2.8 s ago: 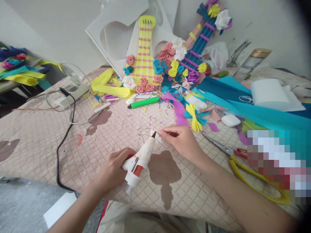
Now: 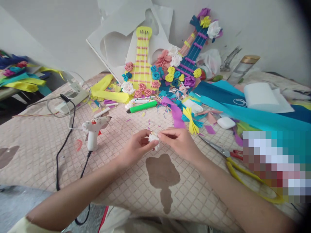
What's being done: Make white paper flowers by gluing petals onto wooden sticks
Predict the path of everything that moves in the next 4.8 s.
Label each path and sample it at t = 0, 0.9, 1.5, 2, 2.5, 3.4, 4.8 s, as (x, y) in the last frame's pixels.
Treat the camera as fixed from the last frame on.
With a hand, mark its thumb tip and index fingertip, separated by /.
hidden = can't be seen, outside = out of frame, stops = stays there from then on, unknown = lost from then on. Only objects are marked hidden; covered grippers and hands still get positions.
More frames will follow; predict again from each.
left hand: (159, 142)/(156, 140) (157, 140)/(154, 139) (154, 137)/(152, 138) (153, 136)/(151, 136) (153, 136)/(151, 132) (151, 133)/(152, 135) (151, 134)/(150, 126)

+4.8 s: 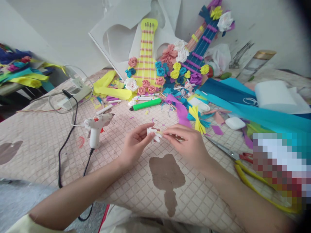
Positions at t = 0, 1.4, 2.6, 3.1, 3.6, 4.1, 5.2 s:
white paper petals: (155, 135) (153, 130) (151, 127) (149, 125) (152, 124) (152, 125) (157, 139)
thin wooden stick: (164, 134) (168, 136) (175, 144) (177, 141) (178, 138) stops
left hand: (155, 133)/(155, 125) (154, 131)/(150, 124) (153, 129)/(148, 120) (150, 126)/(147, 120) (152, 126)/(151, 122) (152, 127)/(152, 124) (150, 126)/(151, 121)
right hand: (166, 135)/(162, 136) (173, 127)/(170, 129) (215, 187)/(210, 184) (186, 123)/(183, 128) (170, 91)/(173, 103) (189, 78)/(173, 85) (180, 86)/(166, 89)

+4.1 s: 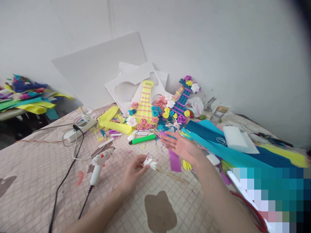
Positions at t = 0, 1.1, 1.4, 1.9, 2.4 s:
white paper petals: (150, 163) (153, 175) stops
left hand: (150, 164)/(149, 160) (148, 163)/(149, 159) (157, 155)/(158, 155) (153, 142)/(151, 146) (154, 141)/(152, 141)
right hand: (175, 132)/(165, 133) (169, 136)/(161, 134) (169, 138)/(158, 137) (175, 134)/(162, 134) (180, 133)/(168, 133)

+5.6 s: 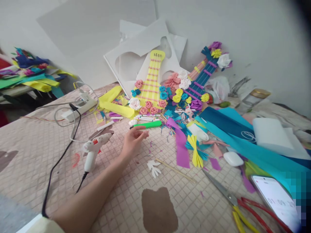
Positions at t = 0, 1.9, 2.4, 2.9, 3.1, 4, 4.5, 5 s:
left hand: (149, 132)/(147, 129) (133, 122)/(148, 124) (153, 141)/(152, 127) (154, 169)/(141, 136) (154, 167)/(143, 135) (146, 136)/(155, 130) (156, 146)/(160, 140) (165, 172)/(174, 162)

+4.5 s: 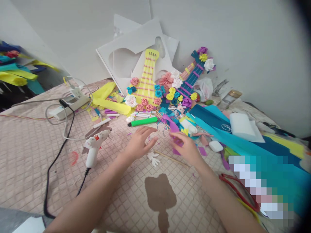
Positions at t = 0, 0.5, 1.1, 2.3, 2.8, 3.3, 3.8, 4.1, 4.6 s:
white paper petals: (154, 159) (154, 159) (155, 159) (170, 149) (169, 152) (174, 156) (171, 153) (170, 153) (168, 150)
thin wooden stick: (173, 159) (170, 158) (166, 157) (186, 143) (187, 148) (183, 143) (180, 145) stops
left hand: (157, 138)/(159, 133) (165, 160)/(172, 152) (153, 164)/(160, 158) (168, 150)/(171, 140) (168, 152)/(173, 146) (173, 155)/(174, 151) (174, 159)/(171, 153) (174, 156)/(169, 154) (169, 148)/(168, 149)
right hand: (171, 140)/(169, 139) (168, 144)/(167, 141) (170, 159)/(169, 159) (176, 149)/(173, 144) (175, 153)/(173, 151) (175, 150)/(177, 154) (172, 153)/(172, 153) (172, 153)/(172, 154) (173, 151)/(172, 153)

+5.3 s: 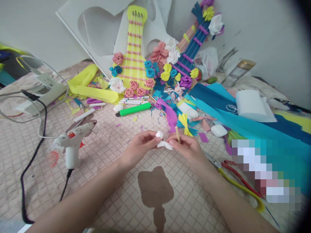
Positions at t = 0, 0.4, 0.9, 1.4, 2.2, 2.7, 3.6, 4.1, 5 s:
thin wooden stick: (178, 135) (175, 135) (165, 141) (166, 143) (174, 144) (169, 140) (166, 141) stops
left hand: (162, 139)/(162, 139) (161, 137)/(162, 138) (165, 148)/(164, 142) (163, 145)/(162, 140) (162, 139)/(160, 137) (158, 137)/(156, 135) (161, 143)/(161, 136) (162, 144)/(163, 141) (162, 144)/(162, 140)
right hand: (170, 140)/(168, 145) (171, 139)/(165, 144) (169, 141)/(170, 150) (168, 142)/(172, 151) (168, 145)/(165, 139) (169, 145)/(167, 139) (168, 143)/(159, 139) (166, 144)/(161, 141) (167, 144)/(165, 138)

